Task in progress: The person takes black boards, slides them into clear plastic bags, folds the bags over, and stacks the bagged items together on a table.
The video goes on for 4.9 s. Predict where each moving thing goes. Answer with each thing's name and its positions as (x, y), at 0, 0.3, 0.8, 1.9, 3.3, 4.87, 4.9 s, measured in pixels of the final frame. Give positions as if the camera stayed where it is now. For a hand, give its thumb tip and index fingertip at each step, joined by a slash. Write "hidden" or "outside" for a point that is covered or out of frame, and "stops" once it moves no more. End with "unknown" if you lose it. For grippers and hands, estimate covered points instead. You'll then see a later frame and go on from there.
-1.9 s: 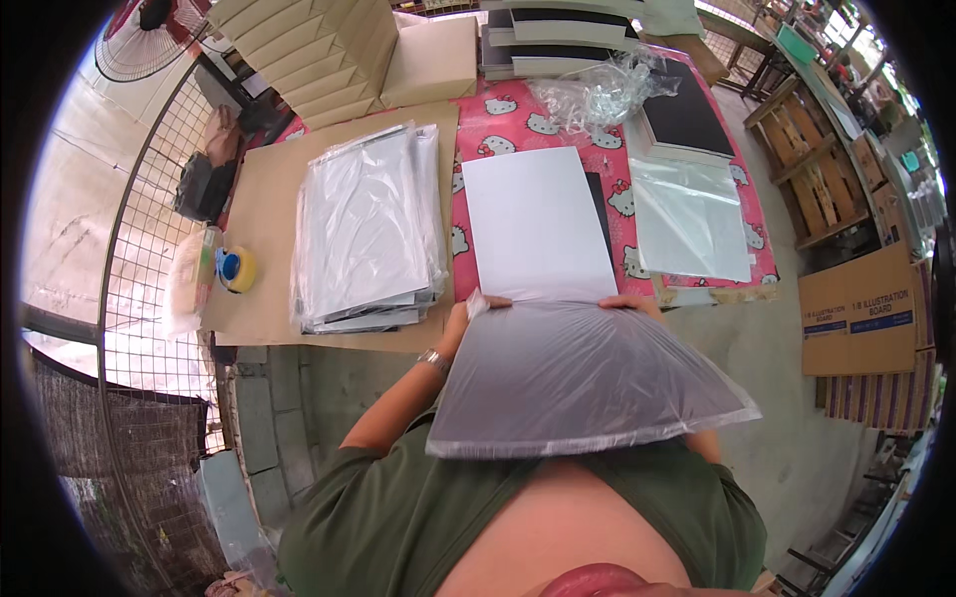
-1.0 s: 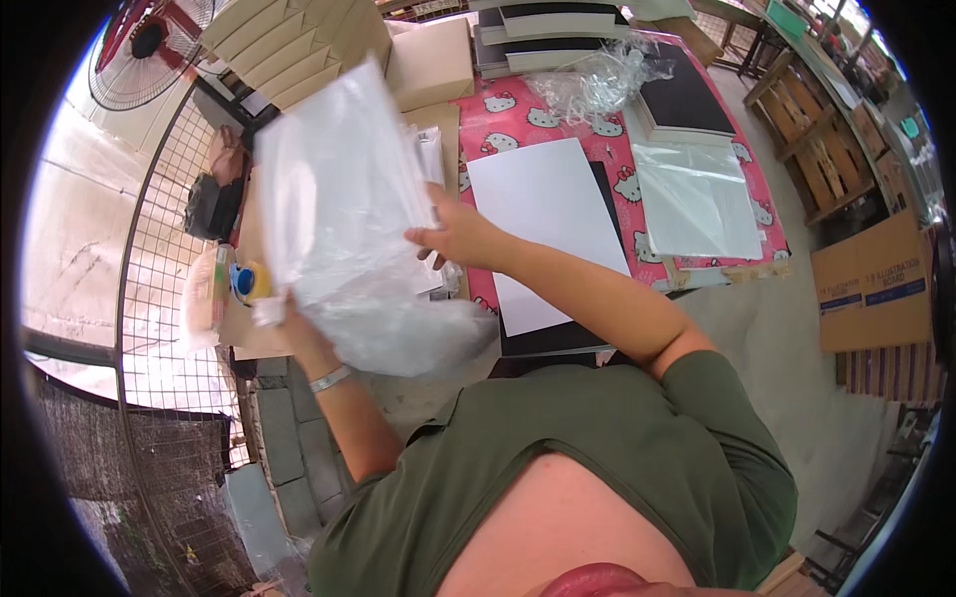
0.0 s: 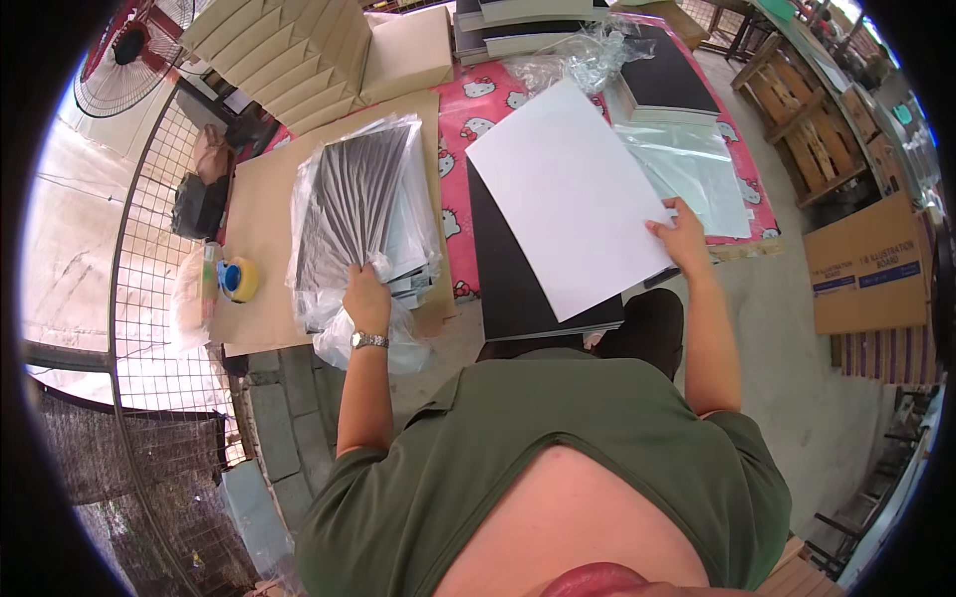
white-faced board: (575, 199) (630, 106) (558, 215) (660, 228) stops
bunch of clear plastic bags: (370, 337) (384, 331) (388, 328) (528, 243) (583, 264) (564, 255) (563, 254)
left hand: (377, 283)/(369, 271) (368, 274)/(362, 272) (394, 268)/(390, 268) (518, 224)/(521, 203) (539, 230)/(541, 215) (526, 224)/(509, 183) (524, 228)/(508, 185)
right hand: (653, 222)/(669, 207) (708, 172)/(716, 164) (618, 259)/(626, 255) (582, 222)/(576, 206) (568, 239)/(567, 174) (559, 196)/(566, 205) (557, 196)/(564, 205)

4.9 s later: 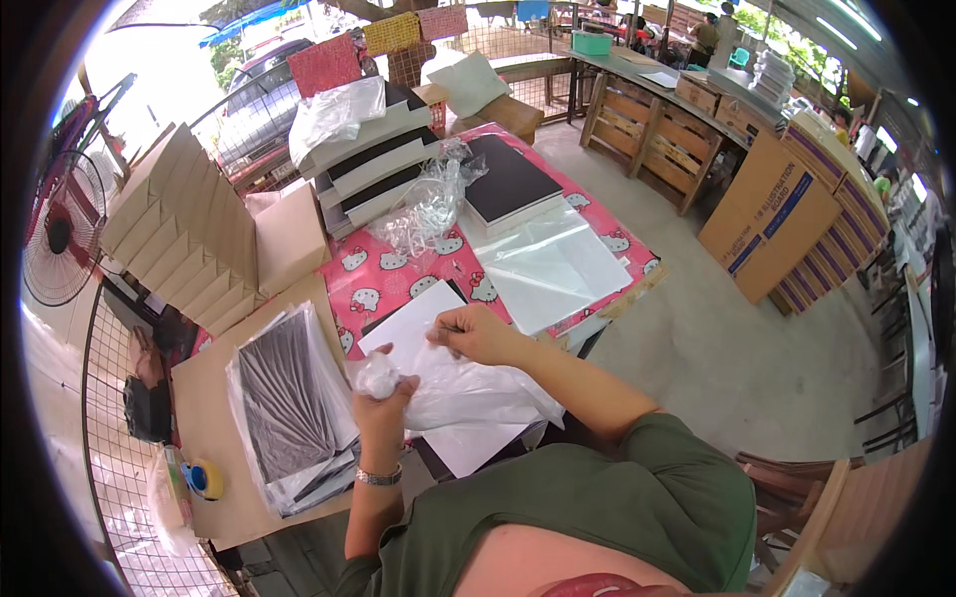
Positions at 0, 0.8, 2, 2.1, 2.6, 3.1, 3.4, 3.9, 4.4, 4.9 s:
white-faced board: (451, 373) (451, 373) (450, 370) (443, 370) (381, 319) (396, 275) (397, 286) (462, 385) stops
bunch of clear plastic bags: (456, 390) (453, 415) (412, 402) (415, 401) (340, 374) (408, 410) (447, 431) (460, 469) (464, 471) (453, 477)
left hand: (414, 382)/(390, 351) (356, 431)/(370, 425) (350, 344)/(354, 351) (352, 340)/(350, 347) (277, 274)/(282, 278) (345, 339)/(358, 340) (382, 374)/(381, 377) (405, 476)/(398, 471) (425, 465)/(416, 448) (419, 463)/(405, 448)
right hand: (432, 345)/(442, 349) (503, 328)/(492, 339) (438, 283)/(436, 275) (438, 272)/(438, 264) (443, 180)/(430, 177) (487, 284)/(479, 274) (486, 322)/(482, 315) (549, 432)/(561, 432) (556, 432)/(563, 430) (548, 416)/(553, 404)

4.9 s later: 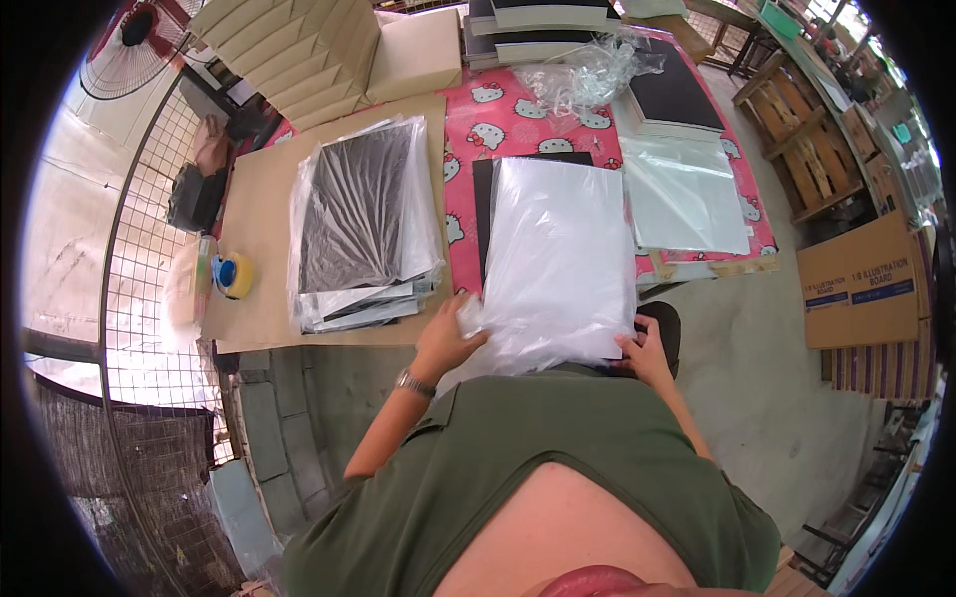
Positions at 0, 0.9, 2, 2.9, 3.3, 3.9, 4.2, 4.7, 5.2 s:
white-faced board: (557, 260) (536, 268) (352, 206) (356, 195) stops
bunch of clear plastic bags: (500, 352) (482, 370) (468, 336) (537, 128) (570, 120) (542, 133) stops
stack of black boards: (484, 209) (484, 209) (484, 209) (484, 209) (594, 180) (584, 223) (651, 213) (732, 198) (678, 196)
left hand: (476, 324)/(468, 302) (477, 389)/(471, 367) (409, 304)/(422, 302) (458, 104)/(468, 110) (492, 184)/(458, 168) (486, 266)/(464, 257) (530, 260)/(512, 265) (464, 143)/(450, 130) (425, 159)/(413, 149)
right hand: (622, 335)/(630, 326) (618, 337)/(623, 337) (422, 276)/(409, 244) (561, 150)/(573, 105) (568, 146)/(565, 124) (602, 279)/(620, 267) (631, 241)/(628, 240) (636, 272)/(638, 249) (665, 274)/(697, 223)

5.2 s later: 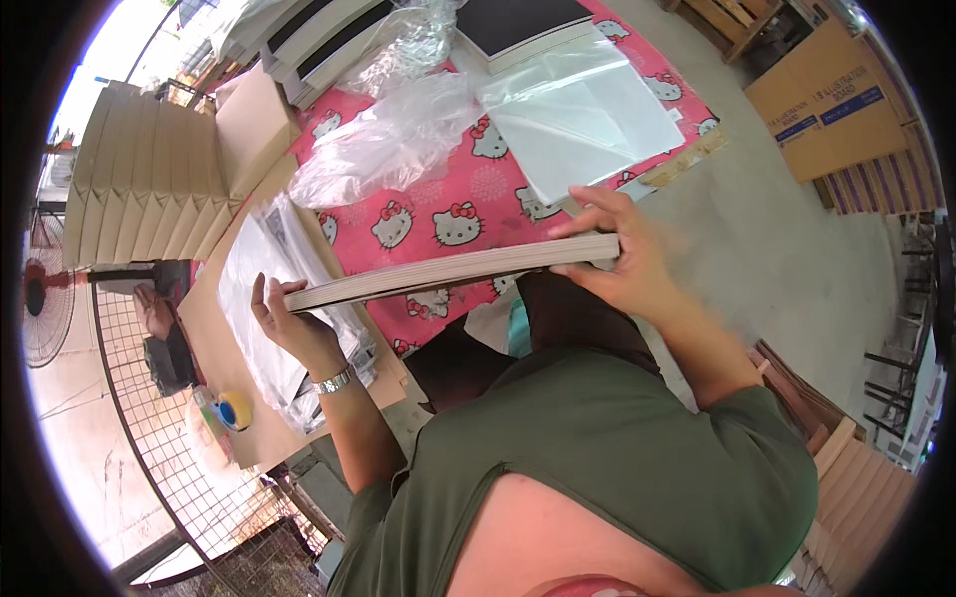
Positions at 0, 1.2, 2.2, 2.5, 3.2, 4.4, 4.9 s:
white-faced board: (266, 310) (266, 310) (266, 310) (266, 310) (276, 303) (403, 280) (468, 222)
stack of black boards: (456, 273) (474, 247) (463, 252) (451, 233) (433, 237) (342, 221) (342, 221)
left hand: (272, 284)/(263, 274) (277, 282)/(281, 279) (277, 286)/(280, 283) (301, 228)/(308, 213) (284, 344)/(260, 353) (386, 338)/(370, 324) (372, 346)/(354, 339)
right hand: (559, 271)/(573, 190) (589, 260)/(619, 239) (582, 255)/(609, 203) (571, 204)/(596, 170) (490, 240)/(513, 248) (487, 237)/(480, 220) (546, 174)/(543, 156)

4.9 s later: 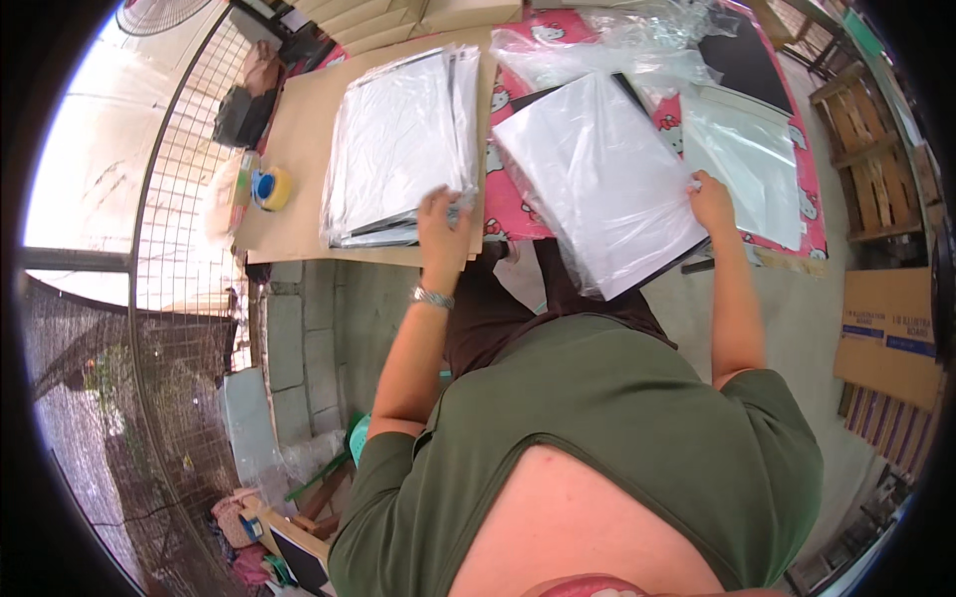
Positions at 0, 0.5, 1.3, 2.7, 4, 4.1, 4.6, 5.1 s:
white-faced board: (603, 182) (593, 166) stops
pile of bagged boards: (400, 146) (380, 142) (368, 145) (377, 139) (382, 131) (381, 130) (381, 130) (370, 131)
left hand: (467, 210)/(456, 193) (441, 207)/(432, 182) (414, 211)/(409, 193) (394, 199)/(398, 180) (401, 180)/(400, 175) (394, 173)/(394, 167) (390, 177)/(388, 171) (361, 165)/(360, 159)
right hand: (691, 190)/(696, 177) (467, 183)/(463, 184) (453, 207)/(449, 210) (416, 183)/(409, 182) (429, 142)/(429, 149) (431, 134)/(426, 142) (432, 183)/(448, 177) (429, 145)/(424, 151)

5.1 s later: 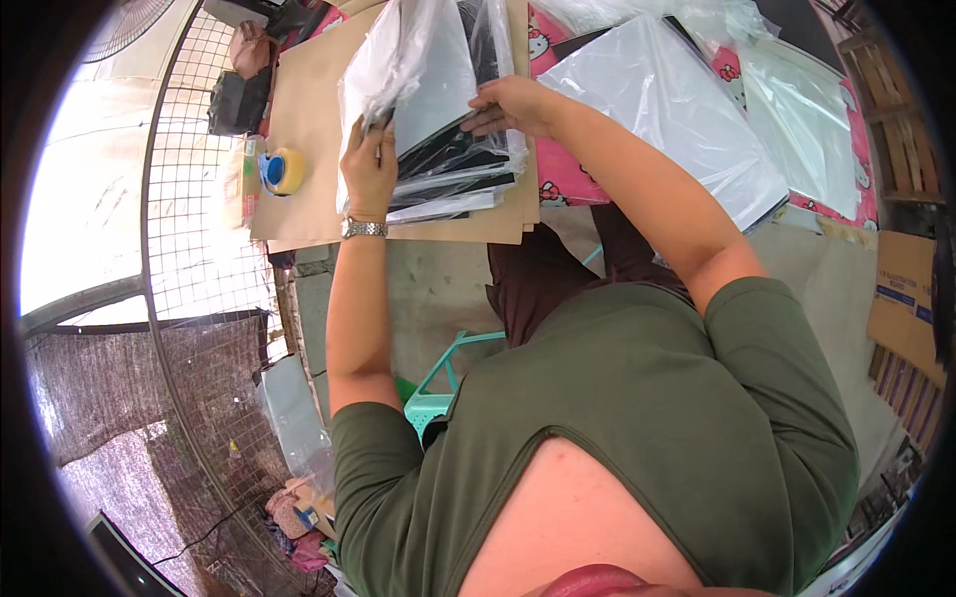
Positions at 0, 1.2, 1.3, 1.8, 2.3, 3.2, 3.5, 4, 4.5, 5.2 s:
pile of bagged boards: (406, 90) (371, 94) (371, 93) (393, 87) (399, 89) stops
left hand: (391, 130)/(389, 122) (318, 128)/(312, 127) (317, 129)/(311, 128) (360, 129)/(356, 129) (388, 139)/(383, 125) (397, 143)/(391, 131) (399, 149)/(392, 138) (388, 149)/(380, 135) (398, 149)/(384, 136) (394, 151)/(388, 132)
right hand: (471, 99)/(465, 105) (501, 141)/(520, 134) (501, 140)/(520, 134) (490, 127)/(505, 123) (486, 98)/(494, 92) (482, 120)/(489, 119) (459, 125)/(468, 132) (421, 87)/(419, 93) (431, 83)/(437, 82) (485, 127)/(497, 134)

